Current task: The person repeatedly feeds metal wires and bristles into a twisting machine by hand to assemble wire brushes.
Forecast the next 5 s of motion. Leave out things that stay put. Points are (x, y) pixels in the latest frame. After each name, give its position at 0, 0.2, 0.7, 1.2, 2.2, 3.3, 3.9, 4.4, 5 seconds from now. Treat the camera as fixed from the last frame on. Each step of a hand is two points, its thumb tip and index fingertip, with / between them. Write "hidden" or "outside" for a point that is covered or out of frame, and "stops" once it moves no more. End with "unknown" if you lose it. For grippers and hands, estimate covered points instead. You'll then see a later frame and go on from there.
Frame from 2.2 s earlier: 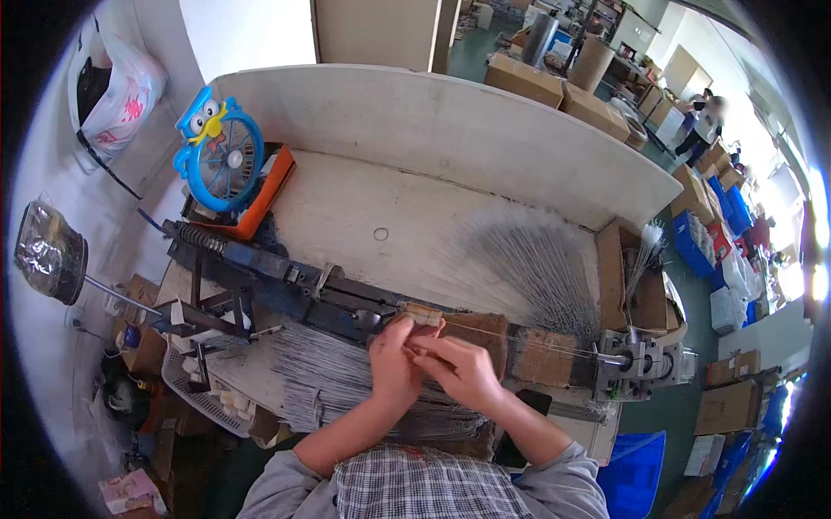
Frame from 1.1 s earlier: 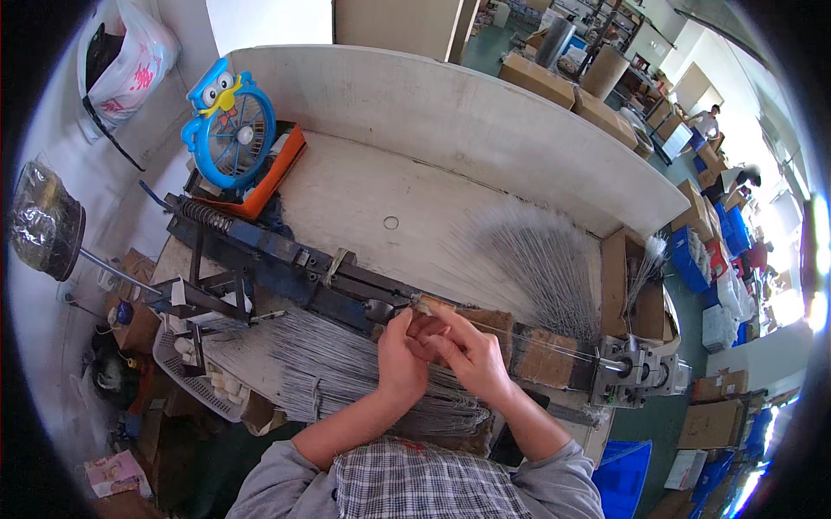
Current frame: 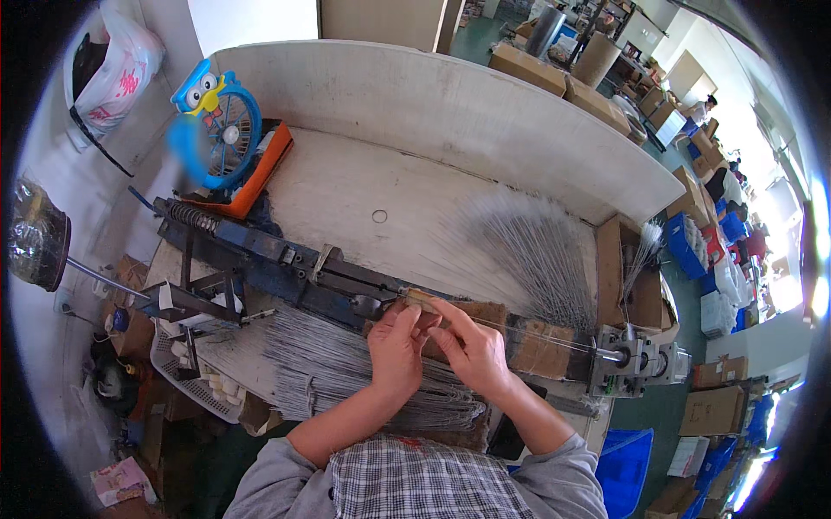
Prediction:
small yellow wooden bristle holder: (422, 300) (420, 303) (419, 309) (422, 320) (422, 320) (422, 320) (422, 320) (422, 320) (424, 335)
blue-wrapped clamp lever: hidden hidden hidden (383, 339) (416, 345) (320, 321) (342, 324) (393, 336) (384, 336)
brush wire stem: hidden hidden hidden hidden (468, 386) (535, 311) (513, 332) (510, 329) (518, 332)
left hand: (414, 309)/(420, 301) (401, 304)/(415, 298) (380, 305)/(416, 304) (186, 356)/(201, 358) (446, 340)/(453, 342) (472, 288)/(476, 280) (360, 338)/(367, 340) (401, 337)/(385, 341) (350, 324)/(344, 316)
right hand: (435, 331)/(440, 298) (446, 334)/(449, 300) (467, 339)/(471, 324) (457, 387)/(461, 376) (502, 387)/(501, 381) (579, 350)/(581, 343) (408, 304)/(413, 296) (415, 301)/(418, 293) (426, 343)/(431, 330)

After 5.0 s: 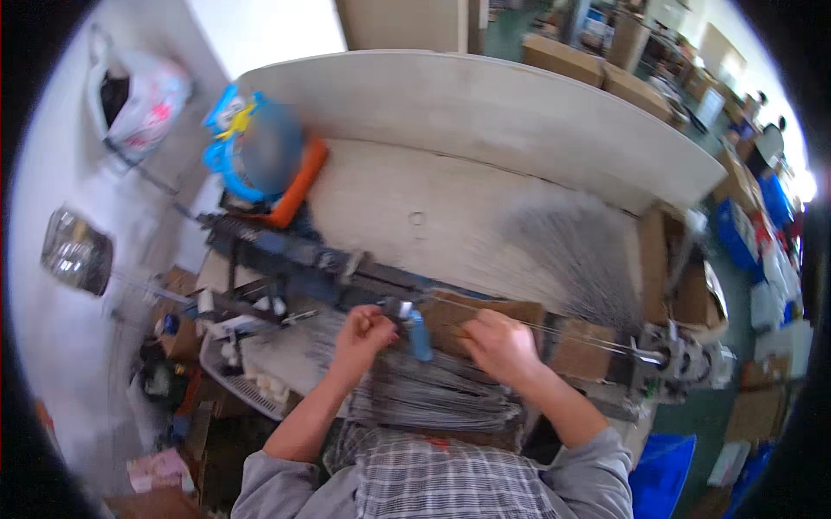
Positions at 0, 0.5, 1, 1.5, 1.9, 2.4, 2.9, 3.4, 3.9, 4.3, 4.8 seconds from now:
small yellow wooden bristle holder: (460, 333) (458, 344) (519, 318) (468, 286) (457, 305) (458, 306) (450, 302) stops
tuft of white bristles: hidden (286, 318) (489, 312) (458, 302) (434, 301) (439, 299) (432, 308) (430, 306) (439, 307) stops
left hand: (388, 323)/(383, 315) (297, 320)/(306, 323) (486, 321)/(494, 325) (442, 305)/(453, 308) (442, 303)/(460, 316) (437, 307)/(451, 306) (445, 310)/(452, 306) (438, 308)/(453, 304) (440, 307)/(458, 304) (451, 309)/(455, 300) (450, 311)/(454, 301)
right hand: (463, 342)/(468, 329) (474, 351)/(472, 335) (530, 326)/(532, 311) (486, 297)/(491, 286) (469, 300)/(466, 294) (463, 318)/(468, 292) (475, 329)/(475, 314) (460, 331)/(463, 297) (461, 341)/(460, 314) (464, 328)/(466, 297) (471, 332)/(473, 304)

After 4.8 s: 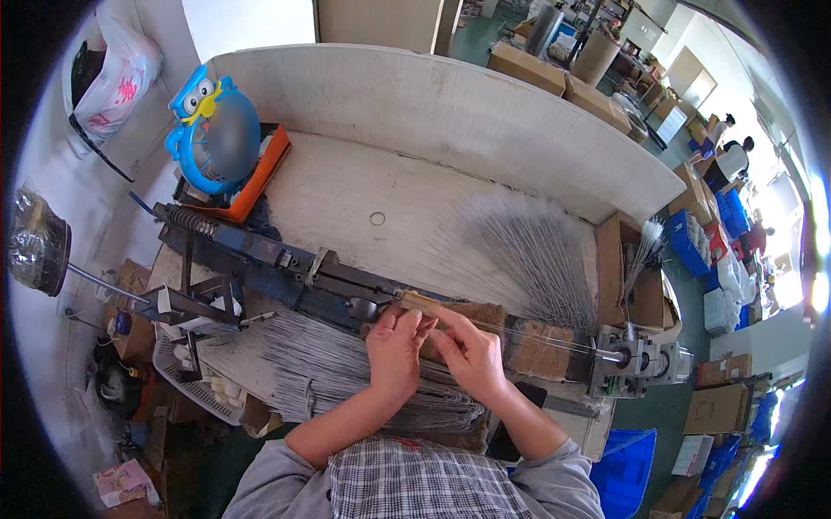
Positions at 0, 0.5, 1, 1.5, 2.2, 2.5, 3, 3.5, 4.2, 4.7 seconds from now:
blue-wrapped clamp lever: (413, 333) (413, 333) (413, 333) (413, 333) (413, 333) (436, 347) (337, 319) stops
brush wire stem: hidden hidden hidden hidden (461, 374) (489, 361) (482, 344) (524, 343) (501, 345) (500, 329)
tuft of white bristles: (415, 306) (415, 308) (453, 309) (453, 309) (453, 309) (466, 318) hidden hidden hidden hidden
left hand: (415, 313)/(419, 303) (366, 303)/(411, 301) (392, 317)/(404, 310) (166, 347)/(179, 350) (346, 346)/(352, 339) (433, 328)/(446, 336) (407, 374)/(428, 389) (542, 347)/(549, 340) (507, 344)/(502, 352) (341, 302)/(375, 323)
right hand: (436, 334)/(438, 306) (460, 329)/(460, 311) (477, 366)/(483, 349) (446, 390)/(447, 380) (528, 387)/(522, 379) (555, 361)/(552, 352) (578, 323)/(577, 315) (593, 340)/(591, 332) (547, 354)/(544, 341) (406, 302)/(409, 294)

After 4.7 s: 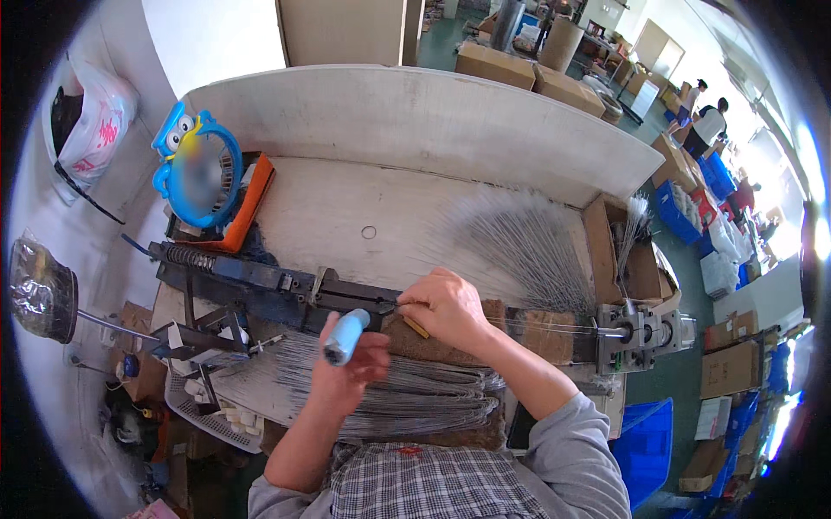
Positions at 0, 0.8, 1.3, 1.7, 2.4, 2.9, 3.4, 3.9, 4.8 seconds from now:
small yellow wooden bristle holder: (415, 326) (414, 325) (423, 349) (465, 303) (407, 299) (418, 311) (416, 305) stops
blue-wrapped clamp lever: (345, 335) (384, 338) (395, 341) stops
tuft of white bristles: hidden hidden (261, 346) (418, 338) (418, 305) (409, 308) (413, 309) (421, 314) (420, 310)
left hand: (343, 317)/(378, 333) (391, 342)/(383, 336) (260, 346)/(271, 349) (411, 344)/(420, 347) (408, 311)/(417, 314) (388, 311)/(411, 306) (413, 315)/(416, 309) (399, 315)/(425, 309) (415, 317)/(419, 306)
right hand: (405, 308)/(407, 301) (414, 327)/(419, 314) (437, 354)/(435, 338) (478, 313)/(476, 299) (433, 297)/(433, 288) (421, 319)/(427, 297) (439, 323)/(434, 307) (434, 340)/(425, 320) (437, 339)/(434, 314)

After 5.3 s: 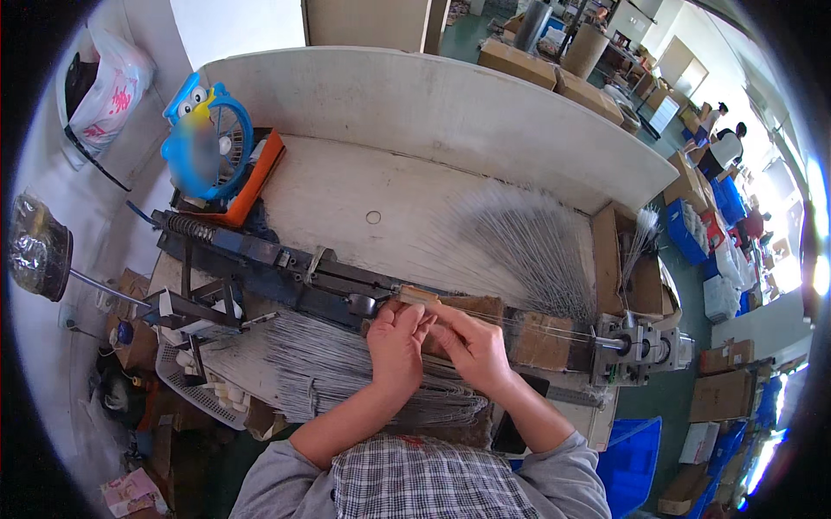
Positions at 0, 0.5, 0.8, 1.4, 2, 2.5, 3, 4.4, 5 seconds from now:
small yellow wooden bristle holder: (418, 297) (416, 301) (419, 310) (414, 317) (414, 317) (414, 317) (414, 317) (414, 317) (402, 325)
blue-wrapped clamp lever: (390, 330) (390, 330) (390, 330) (390, 330) (390, 330) (320, 312) (329, 323) (392, 338) (377, 331)
brush wire stem: (506, 320) (498, 324) (500, 322) (500, 322) (500, 322) (526, 270) hidden hidden hidden
brush wire stem: hidden hidden hidden (428, 367) (479, 367) (476, 334) (508, 323) (491, 320) (504, 322)
tuft of white bristles: (415, 301) (421, 302) (434, 301) (434, 301) (434, 301) hidden hidden hidden hidden
left hand: (415, 308)/(418, 298) (367, 302)/(409, 298) (390, 321)/(406, 312) (161, 354)/(172, 356) (334, 339)/(345, 333) (329, 305)/(359, 332) (512, 332)/(526, 325) (398, 336)/(378, 352) (388, 339)/(374, 331)
right hand: (438, 329)/(434, 307) (460, 327)/(460, 313) (457, 385)/(460, 370) (481, 374)/(484, 371) (546, 377)/(542, 367) (549, 322)/(548, 319) (592, 315)/(588, 313) (407, 301)/(408, 294) (416, 332)/(424, 324)

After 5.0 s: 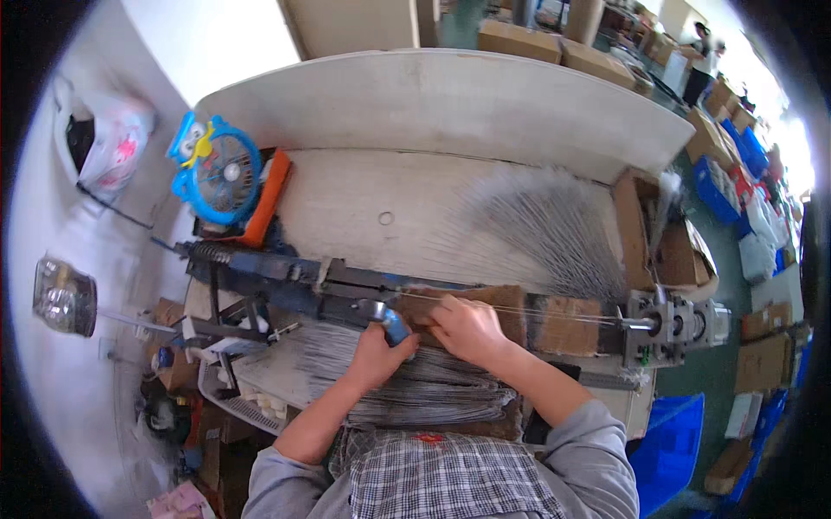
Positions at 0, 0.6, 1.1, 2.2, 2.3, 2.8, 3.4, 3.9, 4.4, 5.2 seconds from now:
small yellow wooden bristle holder: (423, 319) (444, 338) (492, 302) (433, 296) (426, 293) (428, 293) (436, 292) (437, 293) (433, 290) (431, 306)
tuft of white bristles: hidden (292, 328) (469, 302) (426, 294) (423, 292) (425, 296) (435, 295) (436, 297) (432, 294) (425, 291)
left hand: (413, 334)/(399, 327) (287, 332)/(295, 335) (466, 309)/(476, 310) (401, 294)/(433, 296) (399, 296)/(425, 295) (425, 300)/(429, 294) (424, 301)/(434, 295) (417, 300)/(430, 293) (430, 302)/(433, 291) (404, 308)/(425, 296)
right hand: (438, 325)/(446, 317) (460, 339)/(456, 325) (503, 309)/(502, 294) (435, 304)/(439, 282) (427, 305)/(431, 282) (451, 310)/(445, 293) (447, 327)/(443, 301) (448, 327)/(445, 300) (451, 318)/(451, 288) (495, 341)/(496, 328)

